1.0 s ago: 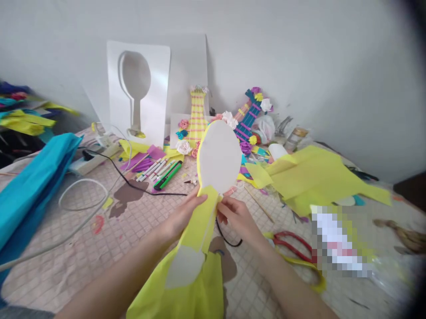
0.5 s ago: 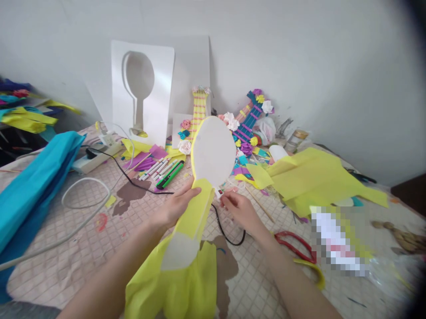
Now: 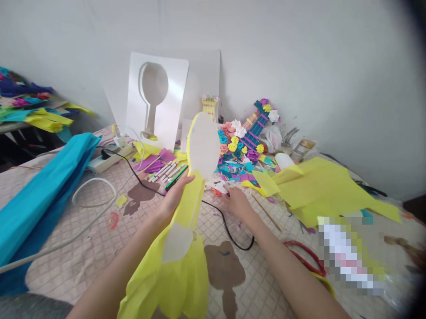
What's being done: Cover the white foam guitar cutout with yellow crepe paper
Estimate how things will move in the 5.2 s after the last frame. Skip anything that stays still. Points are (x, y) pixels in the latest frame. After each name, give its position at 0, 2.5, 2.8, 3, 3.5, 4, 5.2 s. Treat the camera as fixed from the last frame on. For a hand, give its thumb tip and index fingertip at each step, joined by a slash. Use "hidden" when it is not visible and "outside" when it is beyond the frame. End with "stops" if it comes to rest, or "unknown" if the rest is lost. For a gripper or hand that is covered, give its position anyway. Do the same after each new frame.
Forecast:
white foam guitar cutout with yellow crepe paper: (193, 191) (199, 210) (198, 210) (198, 209) (199, 209) (200, 208) hidden
white hot glue gun: (216, 186) (234, 237) (222, 243) (221, 244) (219, 246) (219, 245) (221, 242)
left hand: (193, 176)/(201, 180) (205, 196)/(210, 194) unknown
right hand: (224, 195)/(224, 195) (242, 255)/(237, 253) (237, 260)/(232, 258) (234, 263)/(234, 257) (232, 261)/(234, 259) (232, 262)/(235, 260) (234, 256)/(243, 257)

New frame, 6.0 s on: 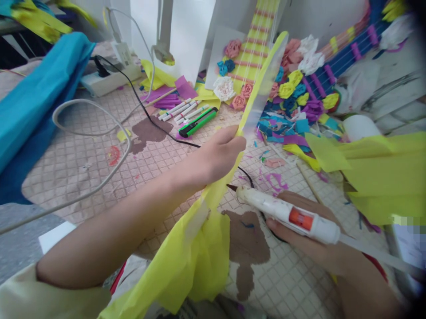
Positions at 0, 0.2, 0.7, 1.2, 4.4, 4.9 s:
white foam guitar cutout with yellow crepe paper: (228, 167) (228, 168) (230, 170) (230, 170) (248, 149) (250, 154)
white hot glue gun: (291, 215) (292, 209) (305, 199) (309, 192) (346, 159) (346, 159)
thin wooden stick: (310, 186) (310, 186) (310, 186) (310, 186) (338, 180) (308, 183)
left hand: (244, 144)/(253, 151) (242, 145)/(253, 152) (247, 147)/(257, 151) (246, 151)/(261, 145) (245, 139)/(264, 150) unknown
right hand: (271, 217)/(285, 229) (271, 215)/(284, 224) (277, 208)/(284, 215) (280, 203)/(287, 213) (364, 221)/(324, 201) (337, 225)/(309, 203)

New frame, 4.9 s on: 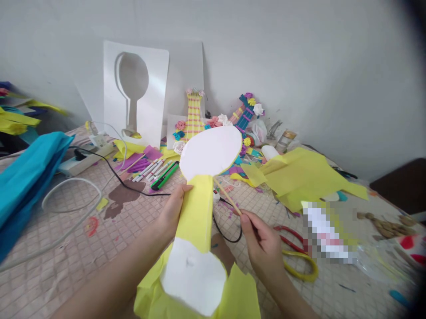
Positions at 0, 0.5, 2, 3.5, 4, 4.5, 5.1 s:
white foam guitar cutout with yellow crepe paper: (198, 194) (200, 196) hidden (196, 184) (201, 188) (201, 190) (200, 191)
thin wooden stick: (231, 202) (230, 205) (239, 205) (247, 188) (224, 193) (219, 195) (217, 196)
right hand: (242, 220)/(234, 213) (240, 223)/(233, 214) (252, 214)/(250, 221) (257, 208)/(253, 206) (232, 202)/(228, 200) (230, 208)/(219, 201) (227, 209)/(214, 201)

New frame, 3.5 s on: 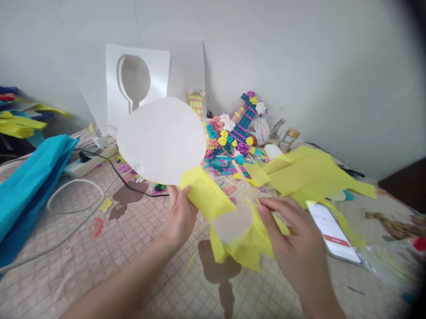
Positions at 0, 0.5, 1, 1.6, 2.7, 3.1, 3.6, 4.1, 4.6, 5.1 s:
white foam guitar cutout with yellow crepe paper: (198, 184) (204, 188) (204, 191) (203, 192) (202, 193) (202, 190) (201, 192) (200, 191) (200, 190) (198, 188)
thin wooden stick: (250, 188) (227, 194) (222, 195) (221, 197) (220, 197) (221, 196) (218, 199) (218, 195) (218, 195) (231, 189)
left hand: (192, 186)/(183, 172) (195, 188)/(183, 171) (195, 189)/(184, 171) (195, 190)/(190, 183) (195, 190)/(191, 186) (195, 189)/(192, 180) (194, 189)/(190, 183) (193, 187)/(194, 179) (194, 189)/(192, 184) (190, 188)/(187, 190)
right hand: (261, 209)/(256, 206) (236, 202)/(231, 201) (233, 209)/(222, 201) (231, 210)/(217, 202) (227, 213)/(219, 205) (233, 209)/(224, 203) (229, 214)/(215, 209) (232, 211)/(221, 201) (228, 215)/(217, 203) (242, 205)/(234, 195)

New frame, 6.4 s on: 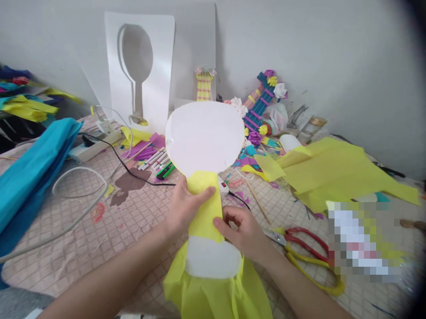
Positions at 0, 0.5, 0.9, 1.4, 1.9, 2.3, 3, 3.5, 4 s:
white foam guitar cutout with yellow crepe paper: (204, 191) (206, 191) (208, 199) (214, 204) (224, 196) (219, 190) (217, 179) (209, 197) (216, 198)
left hand: (215, 186)/(203, 176) (221, 194)/(205, 177) (224, 195)/(211, 183) (227, 197)/(223, 194) (227, 195)/(229, 193) (220, 188)/(222, 190) (220, 191)/(221, 193) (214, 183)/(216, 187) (186, 157)/(191, 161)
right hand: (215, 220)/(226, 233) (215, 217)/(222, 228) (215, 221)/(219, 235) (229, 208)/(234, 227) (242, 191)/(242, 208) (231, 200)/(237, 220) (228, 205)/(233, 220) (223, 208)/(226, 219) (232, 204)/(234, 216)

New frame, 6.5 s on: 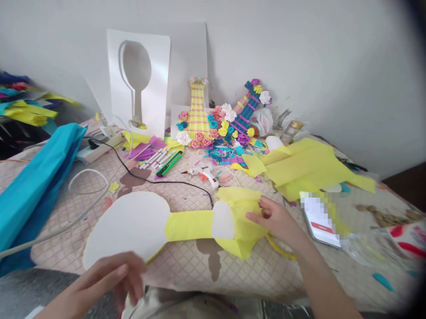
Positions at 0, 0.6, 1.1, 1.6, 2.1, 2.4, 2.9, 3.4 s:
white foam guitar cutout with yellow crepe paper: (176, 227) (181, 227) (180, 233) (177, 242) (178, 244) (179, 242) (178, 239) (166, 255)
right hand: (249, 214)/(245, 199) (254, 226)/(253, 203) (256, 229)/(255, 225) (256, 240)/(254, 221) (247, 220)/(250, 206) (252, 210)/(252, 214) (254, 223)/(252, 216) (252, 236)/(246, 233)

